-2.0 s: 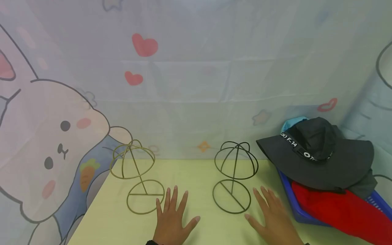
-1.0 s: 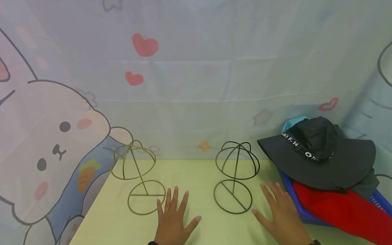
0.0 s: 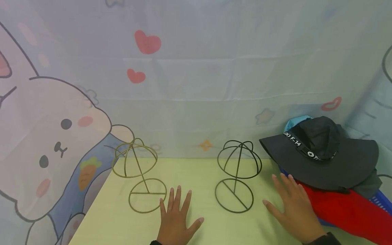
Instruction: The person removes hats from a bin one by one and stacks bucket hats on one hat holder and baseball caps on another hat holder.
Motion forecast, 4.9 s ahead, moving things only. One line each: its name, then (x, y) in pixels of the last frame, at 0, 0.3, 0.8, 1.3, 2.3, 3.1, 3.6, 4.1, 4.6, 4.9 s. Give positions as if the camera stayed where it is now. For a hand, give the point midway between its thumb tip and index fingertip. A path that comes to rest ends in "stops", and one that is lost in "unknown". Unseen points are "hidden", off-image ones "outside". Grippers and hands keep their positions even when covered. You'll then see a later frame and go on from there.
right hand: (267, 184) (271, 181) (278, 178) (283, 174) (287, 169) (288, 168) (288, 169) (288, 168) stops

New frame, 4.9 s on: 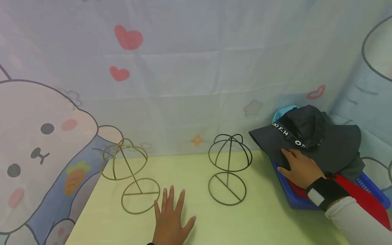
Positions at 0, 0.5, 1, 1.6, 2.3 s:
right hand: (279, 157) (282, 156) (283, 155) (289, 153) unknown

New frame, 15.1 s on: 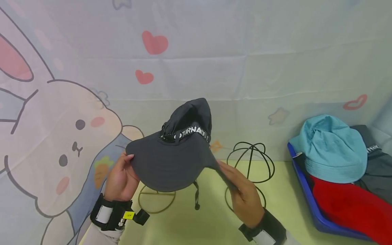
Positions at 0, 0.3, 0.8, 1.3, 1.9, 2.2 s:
dark gray bucket hat with lettered band: (181, 144) (186, 154) (191, 161) (196, 165) (199, 168) hidden
left hand: (144, 149) (144, 149) (146, 150) (147, 153) (147, 158) unknown
right hand: (228, 169) (232, 167) (251, 160) unknown

